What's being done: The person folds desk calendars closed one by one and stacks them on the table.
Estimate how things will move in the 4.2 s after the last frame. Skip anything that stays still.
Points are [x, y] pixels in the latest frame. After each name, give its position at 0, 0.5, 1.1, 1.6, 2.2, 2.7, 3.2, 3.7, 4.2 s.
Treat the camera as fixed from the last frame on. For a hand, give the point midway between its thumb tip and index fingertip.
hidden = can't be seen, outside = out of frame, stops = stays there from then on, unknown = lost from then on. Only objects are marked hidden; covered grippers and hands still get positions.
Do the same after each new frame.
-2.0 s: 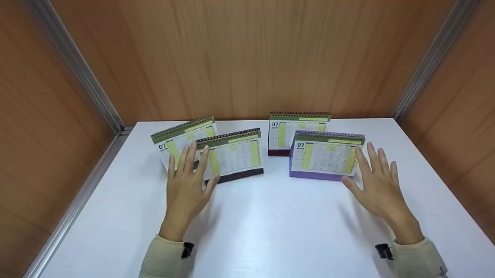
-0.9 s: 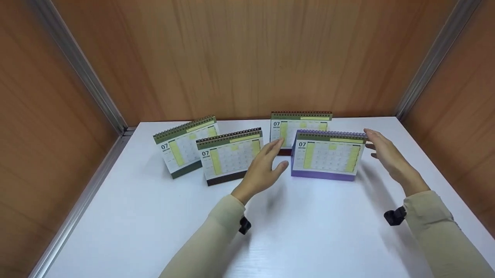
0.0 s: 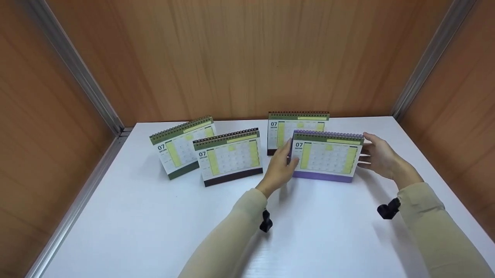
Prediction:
right hand: [352, 140] [355, 142] [353, 137] [353, 133] [355, 126] [356, 123] [360, 120] [364, 116] [368, 118]

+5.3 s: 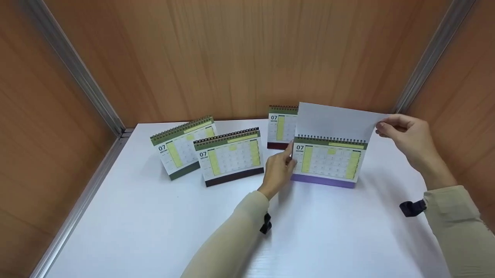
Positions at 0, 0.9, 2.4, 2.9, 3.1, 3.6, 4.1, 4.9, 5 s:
right hand: [374, 126] [375, 127] [372, 144] [368, 150] [367, 152] [367, 157] [365, 158] [362, 160] [361, 160]

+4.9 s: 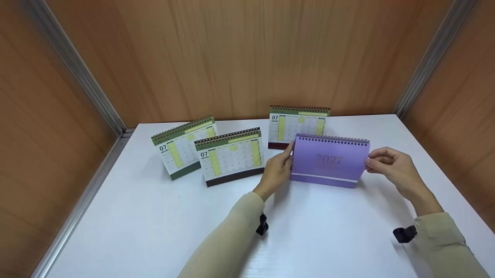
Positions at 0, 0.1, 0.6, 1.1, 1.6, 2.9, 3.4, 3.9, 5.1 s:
purple desk calendar: [329, 161] [329, 161] [329, 161] [329, 161] [329, 161] [316, 167] [308, 179] [305, 185] [302, 196]
left hand: [289, 148] [288, 148] [288, 145] [291, 148] [291, 148] [278, 154] [270, 169] [266, 173] [267, 179]
right hand: [363, 160] [362, 160] [363, 159] [364, 150] [362, 153] [349, 154] [337, 164] [330, 166] [323, 176]

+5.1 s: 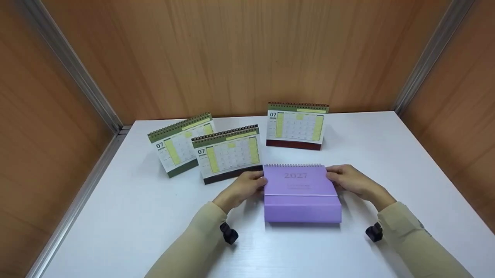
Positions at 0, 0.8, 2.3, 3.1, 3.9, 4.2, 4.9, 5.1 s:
left hand: [265, 176] [266, 170] [285, 179] [286, 182] stops
right hand: [321, 173] [321, 166] [300, 180] unknown

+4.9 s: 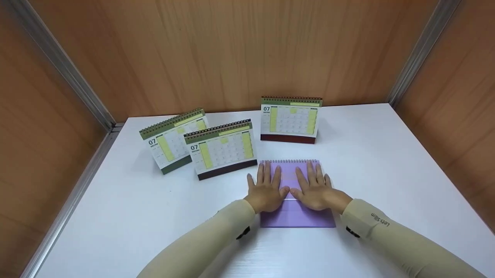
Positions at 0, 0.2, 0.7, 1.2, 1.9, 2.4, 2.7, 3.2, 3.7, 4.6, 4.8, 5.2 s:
purple desk calendar: [295, 193] [296, 192] [295, 193] [295, 193] [295, 193] [295, 193] [295, 193] [295, 193] [296, 192] [298, 188] [299, 187] [307, 183]
right hand: [290, 178] [291, 178] [291, 181] [308, 168] [329, 170] [327, 172] [324, 172] [322, 172] [321, 173] [320, 171] [321, 170] [329, 165]

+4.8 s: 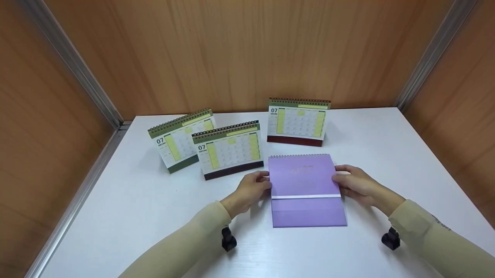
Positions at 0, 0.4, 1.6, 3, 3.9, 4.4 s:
purple desk calendar: [306, 190] [314, 186] [353, 181] [367, 183] stops
left hand: [268, 180] [276, 177] [319, 174] [334, 178] [287, 135] [279, 128]
right hand: [328, 173] [336, 169] [375, 166] [388, 168] [358, 133] [340, 111]

